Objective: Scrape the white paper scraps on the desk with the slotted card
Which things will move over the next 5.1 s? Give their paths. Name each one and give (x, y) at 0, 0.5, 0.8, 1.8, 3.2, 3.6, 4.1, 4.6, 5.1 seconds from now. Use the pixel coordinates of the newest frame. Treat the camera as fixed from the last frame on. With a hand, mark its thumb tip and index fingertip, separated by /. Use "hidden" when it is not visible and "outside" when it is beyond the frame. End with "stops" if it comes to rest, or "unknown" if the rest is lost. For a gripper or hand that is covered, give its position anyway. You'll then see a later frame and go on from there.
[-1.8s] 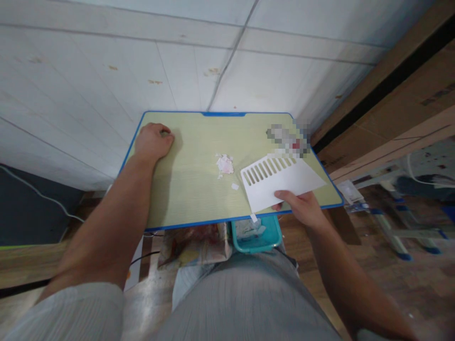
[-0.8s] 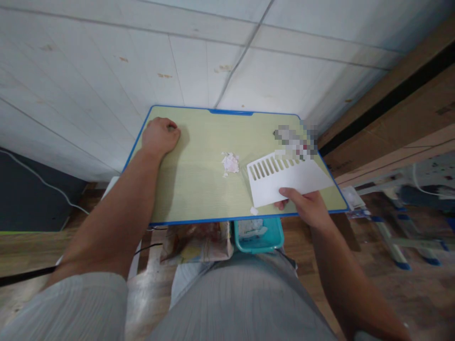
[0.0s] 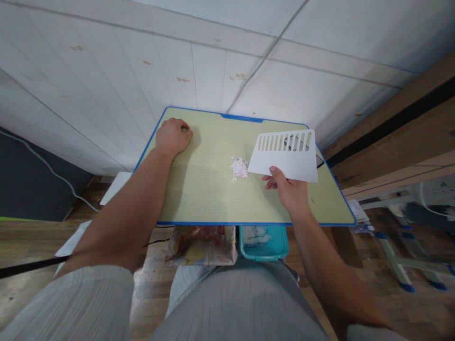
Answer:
white slotted card: (285, 156) (262, 146) (260, 146) (258, 156) (294, 193) (298, 179) (282, 162) (286, 174) (298, 190)
pile of white paper scraps: (240, 168) (226, 173) (224, 169) (222, 162) (233, 165) stops
left hand: (188, 131)/(188, 130) (188, 130)/(189, 130) (189, 130)/(189, 130) (189, 129)/(190, 127) (180, 133)/(179, 128) (191, 129)/(192, 125) (192, 129)/(193, 123) (191, 126)/(191, 122) (197, 125)/(197, 118)
right hand: (267, 165)/(268, 175) (250, 158)/(252, 162) (246, 156)/(248, 161) (243, 168)/(246, 175) (284, 208)/(289, 224) (282, 183)/(285, 186) (266, 172)/(266, 180) (271, 179)/(270, 188) (288, 199)/(292, 210)

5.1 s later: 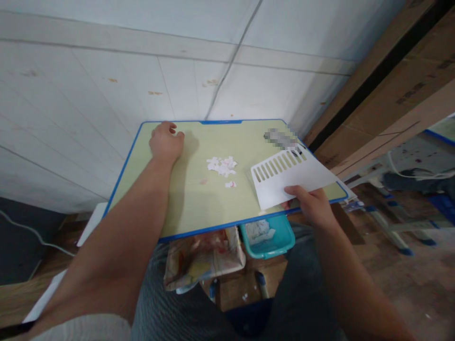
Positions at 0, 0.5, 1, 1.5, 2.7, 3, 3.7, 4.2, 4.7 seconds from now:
white slotted card: (290, 176) (292, 177) (270, 156) (274, 158) (290, 179) (288, 176) (288, 177) (282, 159) (284, 171)
paper scrap with red mark: (232, 185) (232, 185) (232, 185) (237, 185) (258, 210) (263, 215) (261, 217) hidden hidden
white paper scrap: hidden hidden hidden (230, 185) (230, 185) (230, 185) (230, 185) (230, 185) (253, 203)
right hand: (283, 187)/(289, 198) (285, 187)/(290, 193) (257, 170)/(263, 180) (260, 170)/(265, 180) (284, 189)/(288, 188) (279, 188)/(286, 191) (278, 186)/(285, 191) (270, 173)/(275, 176) (272, 182)/(280, 188)

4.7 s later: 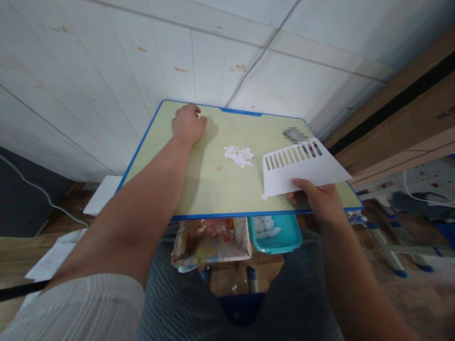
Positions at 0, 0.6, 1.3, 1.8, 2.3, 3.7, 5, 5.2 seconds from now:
white slotted card: (303, 169) (306, 171) (253, 146) (265, 166) (276, 164) (279, 163) (267, 164) (278, 150)
left hand: (203, 123)/(203, 112) (199, 120)/(200, 112) (194, 118)/(192, 111) (199, 118)/(197, 108) (200, 119)/(197, 108) (206, 130)/(204, 122) (200, 165)/(187, 149) (199, 168)/(187, 152)
right hand: (288, 178)/(295, 186) (298, 181)/(302, 182) (240, 160)/(245, 168) (252, 181)/(258, 196) (261, 177)/(267, 185) (264, 176)/(267, 186) (258, 175)/(261, 174) (261, 158)/(264, 163)

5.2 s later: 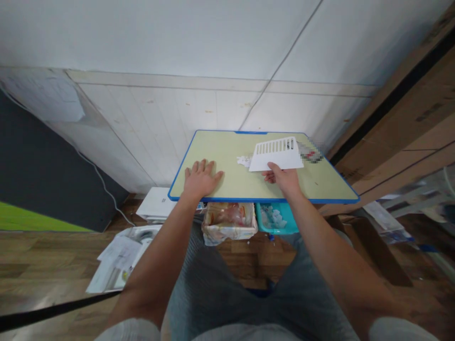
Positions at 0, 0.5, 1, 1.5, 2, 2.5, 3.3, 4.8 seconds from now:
white slotted card: (277, 155) (263, 158) (260, 164) (258, 166) (273, 158) (274, 136) (270, 140) (297, 164)
white paper scrap: hidden hidden hidden hidden hidden hidden (255, 171) (265, 187)
left hand: (220, 172)/(212, 162) (220, 172)/(213, 162) (221, 171)/(214, 162) (220, 171)/(214, 162) (220, 171)/(212, 162) (223, 147)/(218, 142) (225, 148)/(223, 143) (236, 172)/(227, 152)
right hand: (264, 162)/(267, 166) (252, 167)/(257, 170) (252, 174)/(256, 173) (256, 176)/(257, 175) (266, 164)/(269, 164) (267, 145)/(271, 146) (261, 150)/(272, 158) (286, 172)/(291, 187)

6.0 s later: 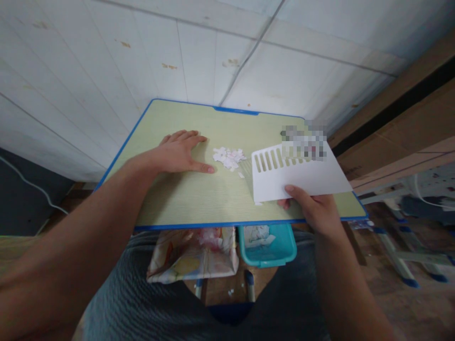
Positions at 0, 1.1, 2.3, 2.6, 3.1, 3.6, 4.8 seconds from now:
white slotted card: (297, 171) (301, 178) (293, 183) (299, 180) (311, 185) (274, 179) (274, 185)
white paper scrap: (259, 203) (266, 220) hidden hidden hidden hidden hidden
left hand: (215, 169)/(206, 139) (215, 169)/(206, 138) (215, 168)/(206, 138) (215, 170)/(207, 138) (215, 163)/(208, 138) (210, 145)/(203, 136) (206, 143)/(201, 138)
right hand: (282, 184)/(287, 200) (291, 190)/(296, 192) (285, 194)/(293, 199) (290, 190)/(296, 191) (297, 192)/(304, 194) (260, 192)/(267, 198) (259, 201)/(261, 214)

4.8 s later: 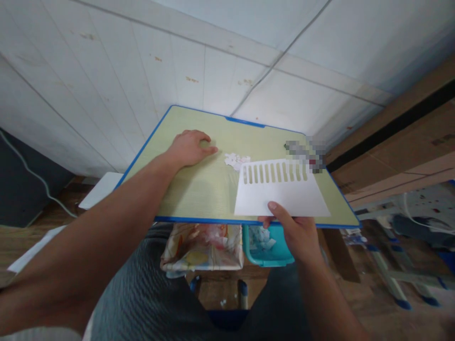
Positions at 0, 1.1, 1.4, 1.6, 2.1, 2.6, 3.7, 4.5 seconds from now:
white slotted card: (280, 189) (293, 181) (297, 186) (296, 187) (297, 187) (301, 175) (307, 188) (287, 185)
white paper scrap: hidden (256, 215) (263, 223) (265, 224) (266, 224) (270, 226) hidden hidden
right hand: (266, 202)/(267, 215) (280, 193)/(288, 202) (288, 196)/(294, 202) (286, 197)/(295, 203) (290, 196)/(296, 195) (287, 187)/(294, 188) (296, 197)/(304, 200) (272, 196)/(281, 202)

